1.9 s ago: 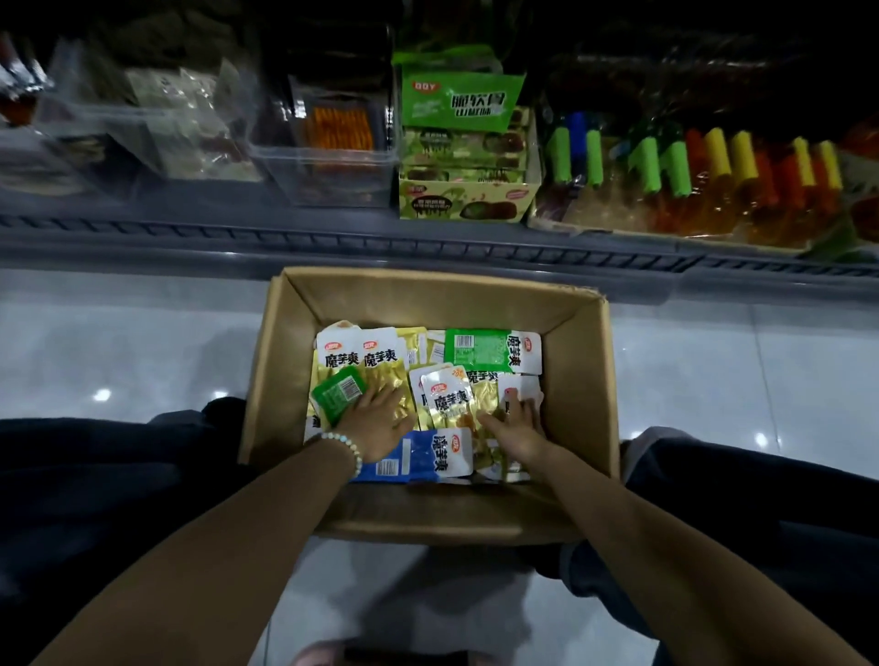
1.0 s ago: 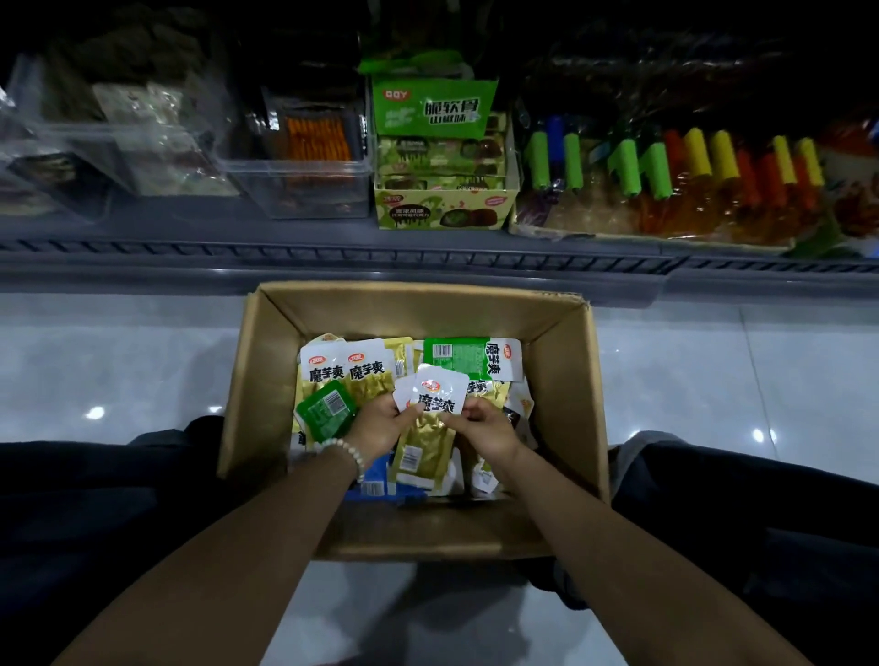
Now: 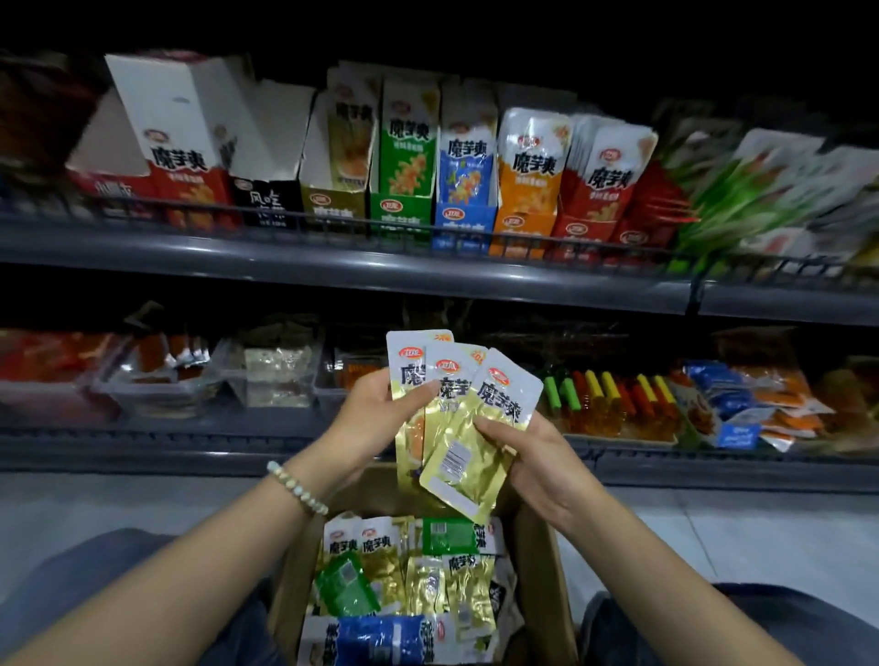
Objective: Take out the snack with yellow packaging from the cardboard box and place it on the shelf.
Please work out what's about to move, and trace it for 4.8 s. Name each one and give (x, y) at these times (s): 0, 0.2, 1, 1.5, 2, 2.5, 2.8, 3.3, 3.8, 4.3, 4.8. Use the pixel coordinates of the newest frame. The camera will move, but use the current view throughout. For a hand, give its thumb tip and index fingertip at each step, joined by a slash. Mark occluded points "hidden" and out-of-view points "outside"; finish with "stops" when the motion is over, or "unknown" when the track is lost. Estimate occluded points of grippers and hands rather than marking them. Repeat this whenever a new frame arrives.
bunch of yellow snack packets: (457, 419) (454, 403) (456, 406) (431, 412) (448, 405) (449, 390) (446, 352) (379, 224) (378, 104) (344, 94) (349, 131)
left hand: (438, 380)/(443, 371) (413, 349)/(421, 347) (425, 362)/(458, 379) (455, 377)/(461, 395) (422, 350)/(451, 372) (447, 372)/(455, 371) (437, 353)/(441, 330) (369, 233)/(376, 200) (295, 126)/(275, 81) (306, 149)/(297, 105) (306, 157)/(300, 109)
right hand: (471, 424)/(470, 396) (493, 411)/(494, 397) (484, 380)/(479, 372) (467, 375)/(442, 384) (455, 396)/(451, 391) (461, 377)/(454, 355) (450, 338)/(487, 288) (385, 240)/(396, 136) (394, 124)/(412, 30) (352, 103)/(358, 15) (354, 114)/(345, 58)

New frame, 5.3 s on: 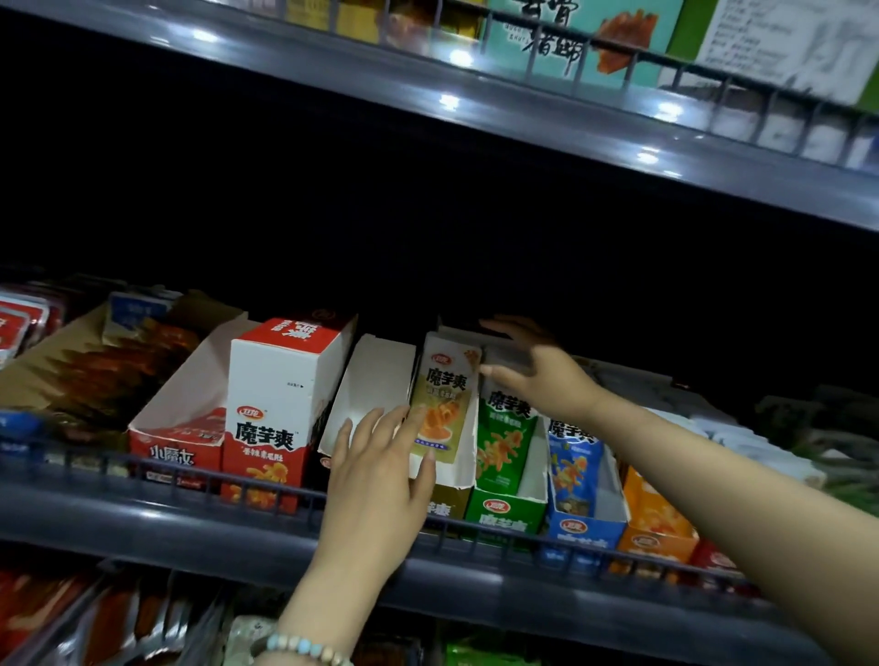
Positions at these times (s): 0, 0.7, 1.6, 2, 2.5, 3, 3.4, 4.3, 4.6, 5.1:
left hand: (434, 448)/(427, 397) outside outside outside outside outside outside outside outside outside
right hand: (480, 364)/(481, 323) outside outside outside outside outside outside outside outside outside

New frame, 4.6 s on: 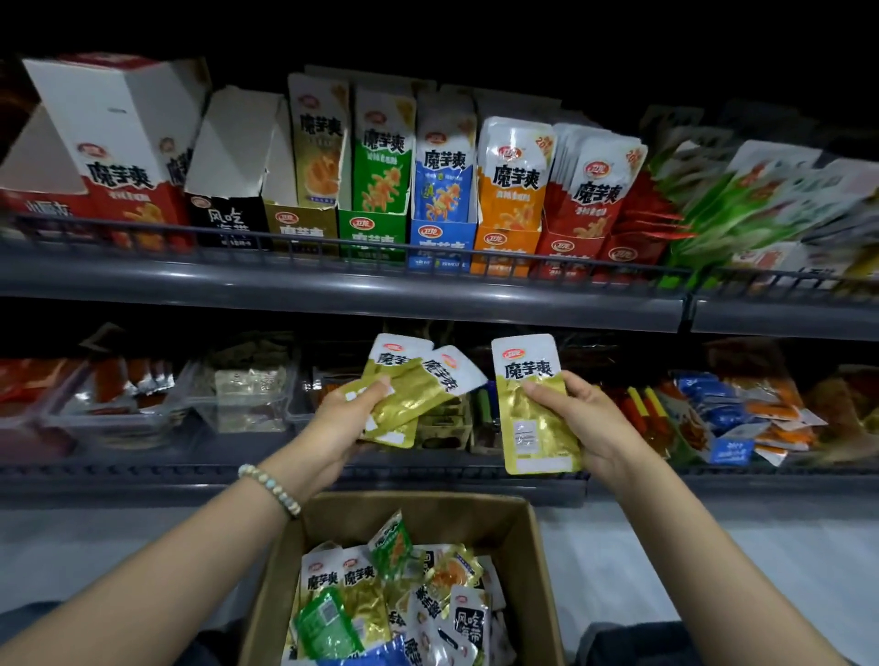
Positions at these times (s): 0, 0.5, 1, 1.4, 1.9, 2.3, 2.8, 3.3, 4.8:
bunch of yellow snack packets: (474, 398) (461, 420) (413, 427) (410, 413) (430, 395) (406, 359) (353, 297) (316, 211) (327, 156)
left hand: (394, 378)/(399, 389) (444, 421)/(451, 412) (440, 391)/(450, 403) (416, 395)/(435, 405) (410, 389)/(416, 383) (384, 353)/(400, 345) (331, 300)/(344, 282) (272, 192)/(304, 190) (261, 169)/(256, 124)
right hand: (519, 386)/(520, 377) (477, 399)/(475, 396) (468, 386)/(430, 383) (420, 408)/(437, 377) (443, 400)/(444, 386) (411, 351)/(413, 333) (349, 283)/(350, 158) (328, 212)/(321, 105) (333, 129)/(307, 70)

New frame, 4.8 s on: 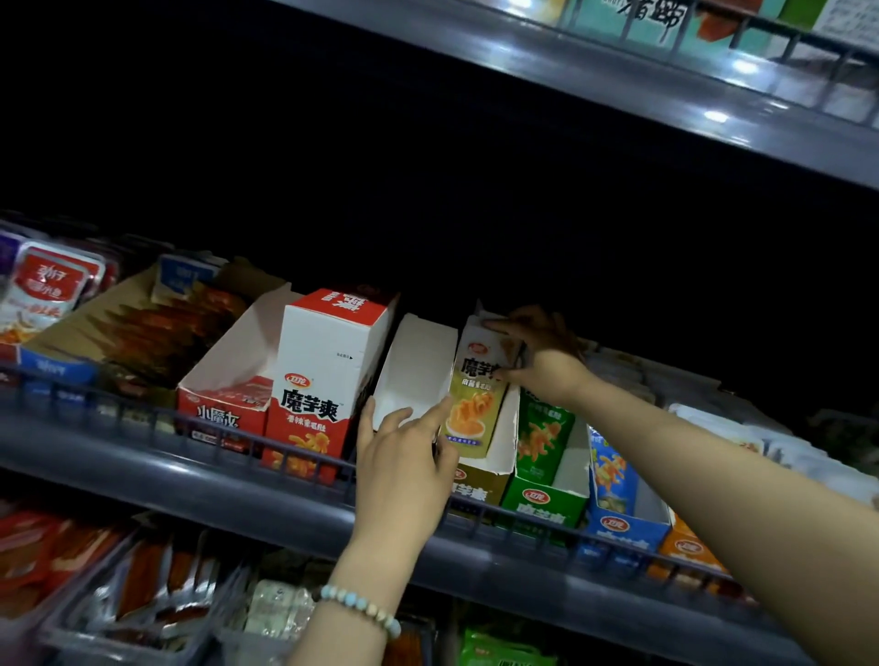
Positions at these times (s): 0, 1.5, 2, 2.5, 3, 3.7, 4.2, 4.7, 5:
bunch of yellow snack packets: (478, 386) (444, 362) stops
left hand: (445, 417)/(449, 371) outside outside outside outside outside outside outside outside
right hand: (496, 368)/(485, 315) outside outside outside outside outside outside outside outside

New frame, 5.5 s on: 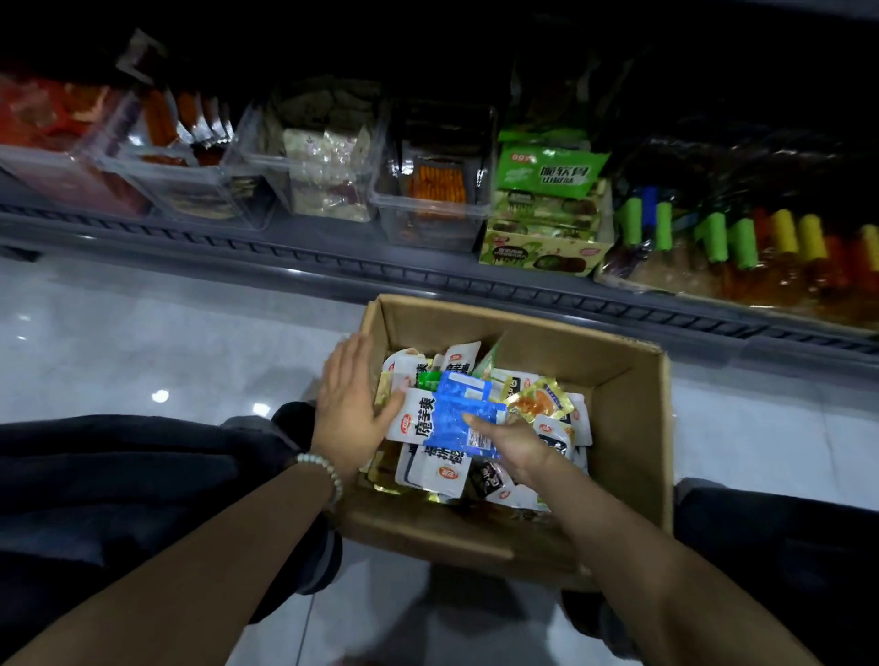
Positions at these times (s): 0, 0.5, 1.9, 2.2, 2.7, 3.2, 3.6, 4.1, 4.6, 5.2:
bunch of blue snack packets: (456, 419) (527, 387) (646, 293) (587, 169) (667, 187) (630, 245) (556, 220) (514, 173) outside outside
green snack packet: (430, 387) (486, 345) (580, 220) (502, 151) (694, 300) (718, 291) (574, 259) (619, 194) outside outside
left hand: (404, 378)/(367, 329) (496, 366)/(507, 365) (671, 185)/(679, 190) (564, 93)/(576, 102) (635, 76)/(724, 153) (656, 241)/(665, 229) (681, 150)/(656, 185) (636, 161)/(634, 177) outside outside
right hand: (464, 410)/(485, 413) (548, 379)/(535, 373) (682, 172)/(636, 159) (655, 223)/(608, 216) (775, 153)/(751, 132) (746, 138)/(710, 136) (712, 145)/(587, 144) (612, 198)/(673, 100) outside unknown

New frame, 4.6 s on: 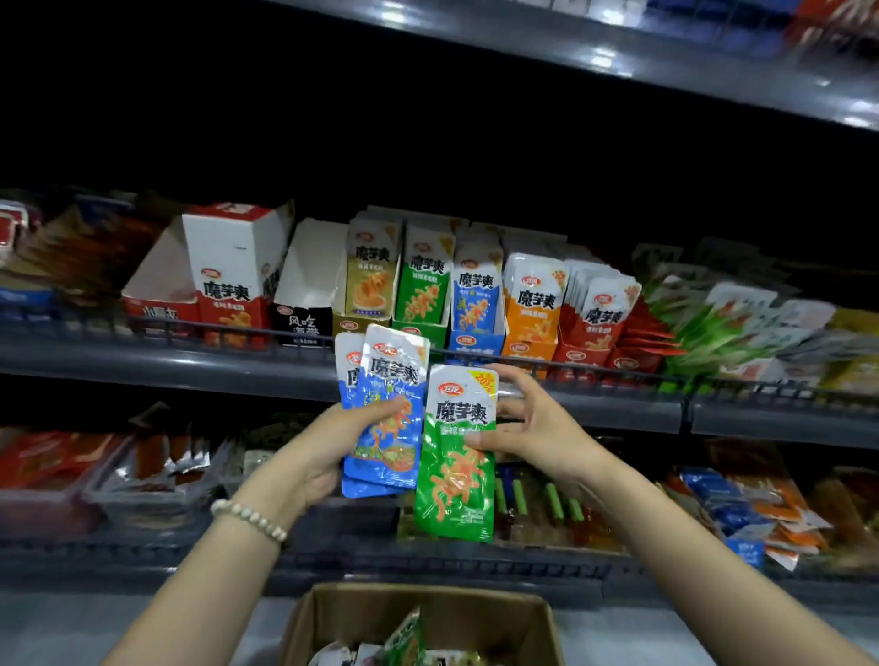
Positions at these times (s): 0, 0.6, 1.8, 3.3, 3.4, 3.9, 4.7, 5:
bunch of blue snack packets: (383, 409) (355, 356) (416, 348) (476, 296) (477, 296) (477, 296) hidden hidden
green snack packet: (457, 452) (446, 237) (424, 275) (424, 275) (424, 275) (424, 275) hidden hidden
left hand: (408, 406)/(420, 407) (369, 340)/(372, 337) (422, 342)/(409, 333) (456, 345)/(446, 302) (452, 349)/(436, 305) (402, 535)/(391, 491) outside outside
right hand: (466, 442)/(478, 372) (450, 238)/(465, 211) (428, 316)/(417, 285) (477, 274)/(487, 225) (481, 272)/(487, 221) (488, 555)/(489, 482) outside outside

